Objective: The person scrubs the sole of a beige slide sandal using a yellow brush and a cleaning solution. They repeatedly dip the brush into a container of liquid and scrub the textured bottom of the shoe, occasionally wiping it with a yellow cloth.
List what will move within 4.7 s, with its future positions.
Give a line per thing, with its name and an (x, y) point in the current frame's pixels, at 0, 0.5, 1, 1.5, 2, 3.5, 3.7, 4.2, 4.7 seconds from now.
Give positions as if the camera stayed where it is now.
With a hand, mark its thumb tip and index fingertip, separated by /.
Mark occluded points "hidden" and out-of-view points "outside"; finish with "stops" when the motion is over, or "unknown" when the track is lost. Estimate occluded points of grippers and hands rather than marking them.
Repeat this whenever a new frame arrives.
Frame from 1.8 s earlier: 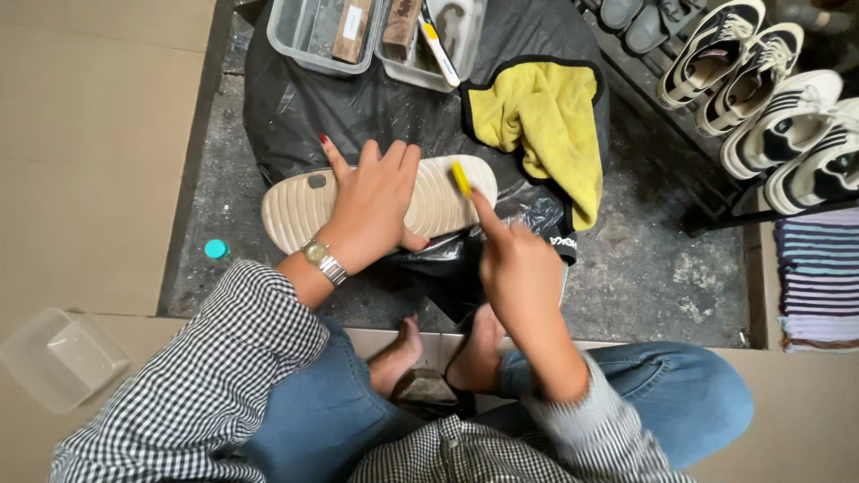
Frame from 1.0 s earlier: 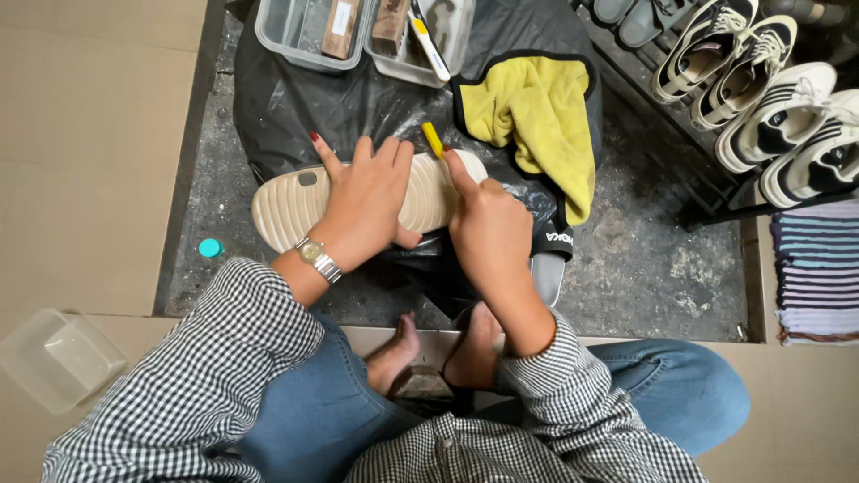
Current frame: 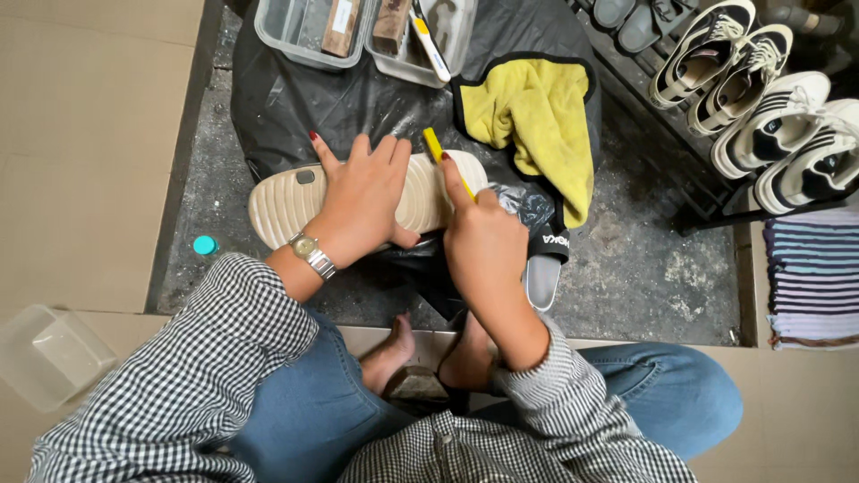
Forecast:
small yellow brush: (448, 164) (446, 159) (547, 174) (467, 15) (457, 13) (480, 176) (464, 192) (468, 214) (466, 208)
right hand: (465, 211)/(442, 160) (463, 205)/(440, 156) (553, 221)/(552, 169) (486, 36)/(472, 10) (479, 21)/(464, 10) (502, 209)/(492, 155) (493, 235)/(472, 202) (501, 255)/(462, 213) (496, 249)/(457, 204)

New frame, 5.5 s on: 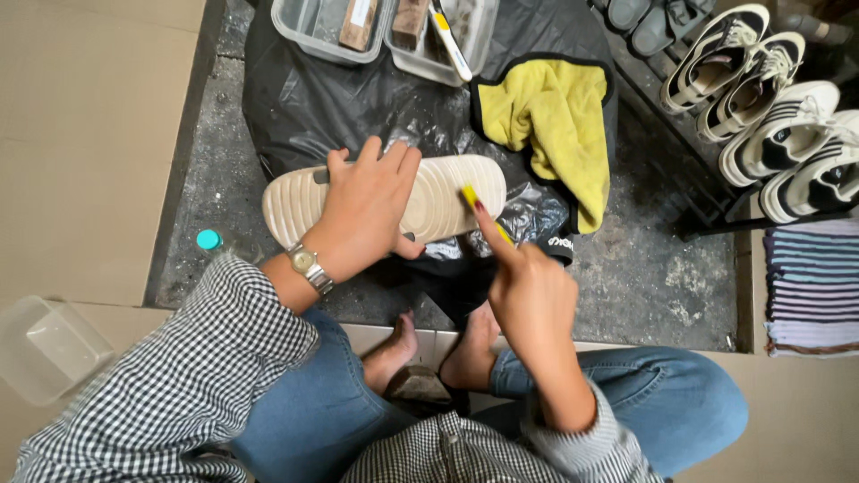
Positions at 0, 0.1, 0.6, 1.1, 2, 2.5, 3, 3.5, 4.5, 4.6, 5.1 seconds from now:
small yellow brush: (482, 209) (478, 209) (476, 197) (468, 173) (483, 205) (486, 216) (484, 224) (482, 236) (480, 237) (482, 202) (487, 193)
right hand: (508, 260)/(474, 213) (501, 258)/(470, 214) (496, 247)/(468, 197) (491, 225)/(459, 176) (501, 256)/(475, 207) (505, 266)/(480, 217) (501, 275)/(476, 225) (496, 289)/(474, 239) (492, 290)/(474, 239) (491, 257)/(477, 203) (499, 247)/(485, 196)

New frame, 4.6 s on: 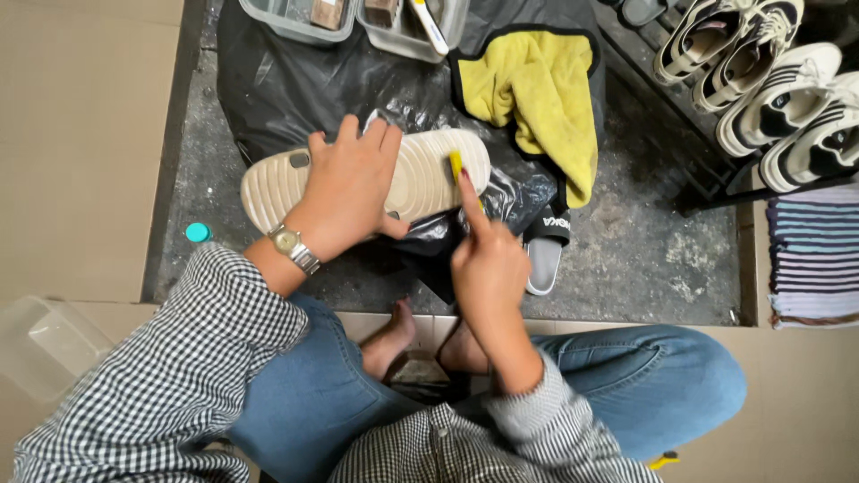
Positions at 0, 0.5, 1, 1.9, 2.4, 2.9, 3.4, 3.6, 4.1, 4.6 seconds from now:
small yellow brush: (464, 180) (469, 170) (493, 173) (497, 174) (493, 164) (491, 147) (482, 136) (549, 136) (519, 45) outside
right hand: (476, 235)/(459, 180) (484, 225)/(467, 173) (505, 232)/(489, 182) (517, 228)/(497, 178) (511, 222)/(492, 171) (508, 206)/(488, 156) (504, 196)/(479, 147) (549, 167)/(556, 123) (527, 93)/(523, 37) (489, 9)/outside

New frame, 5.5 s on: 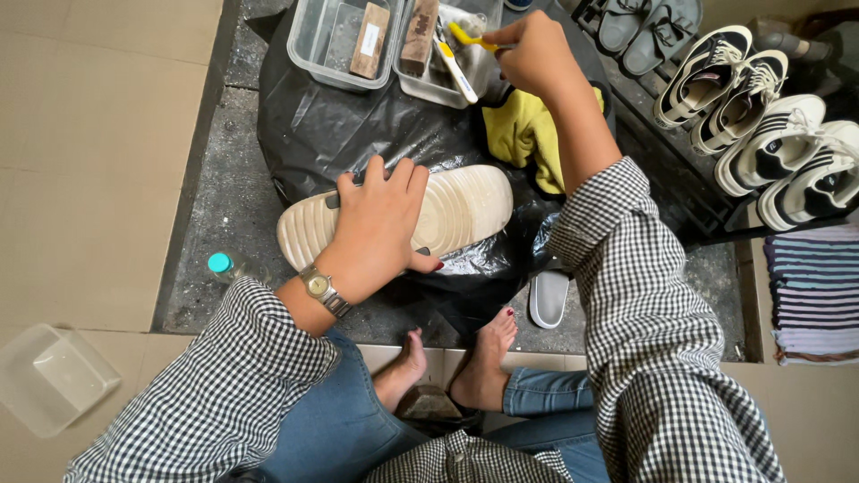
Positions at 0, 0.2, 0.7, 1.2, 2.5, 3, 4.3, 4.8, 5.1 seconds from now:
small yellow brush: (481, 43) (488, 29) (496, 61) (510, 142) (493, 238) (490, 217) (488, 217) (479, 186) (494, 258)
right hand: (511, 54)/(482, 39) (513, 42)/(500, 24) (516, 90)/(505, 61) (517, 178)/(511, 130) (518, 277)/(482, 228) (508, 257)/(478, 208) (500, 262)/(478, 207) (489, 231)/(470, 177) (504, 301)/(482, 248)

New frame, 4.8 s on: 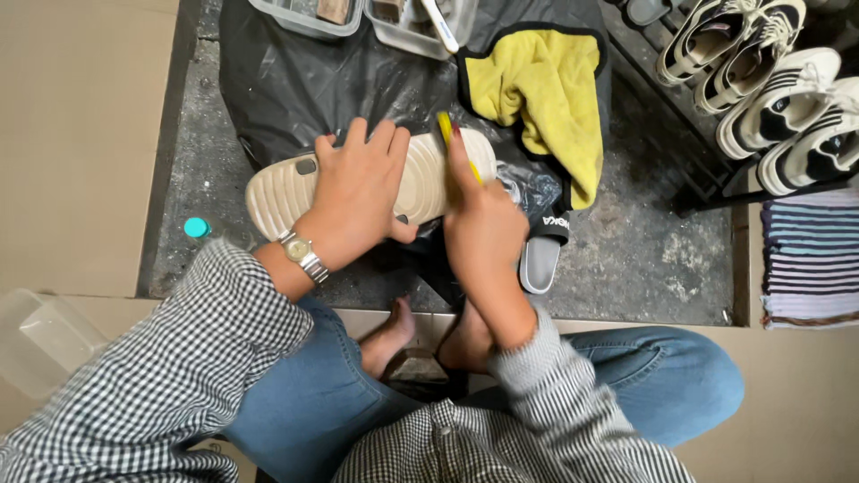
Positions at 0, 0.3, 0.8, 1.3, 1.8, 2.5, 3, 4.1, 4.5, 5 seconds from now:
small yellow brush: (459, 146) (474, 224) (481, 207) (475, 193) (468, 173) (470, 230) (551, 203) (530, 109) (445, 192) (589, 231)
yellow cloth with black trim: (544, 91) (544, 91) (544, 91) (544, 91) (544, 91) (544, 91) (544, 91) (510, 153) (465, 160) (531, 247)
right hand: (469, 195)/(449, 137) (484, 269)/(461, 214) (494, 251)/(472, 193) (485, 236)/(465, 182) (475, 218)/(459, 162) (484, 276)/(460, 222) (548, 228)/(563, 193) (516, 155)/(525, 109) (450, 216)/(447, 176) (563, 250)/(563, 228)

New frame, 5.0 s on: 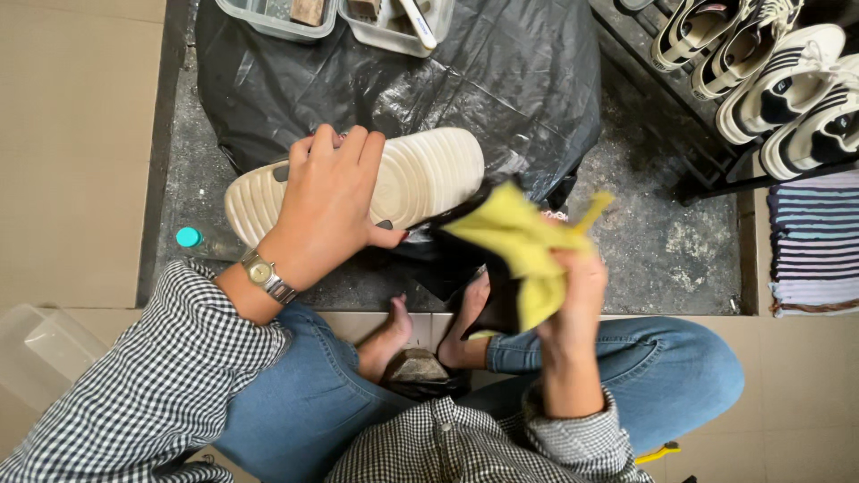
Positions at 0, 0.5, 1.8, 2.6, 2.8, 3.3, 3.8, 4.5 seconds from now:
small yellow brush: (581, 225) (434, 216) (495, 172) outside outside outside outside outside
yellow cloth with black trim: (521, 246) (473, 204) (510, 123) stops
left hand: (393, 243)/(375, 148) (392, 246)/(375, 149) (95, 312)/(167, 199) (256, 361)/(186, 326) (285, 342)/(221, 310) (310, 316)/(283, 288) stops
right hand: (555, 247)/(555, 223) (439, 245)/(438, 183) (488, 190)/(469, 168) outside outside outside outside outside

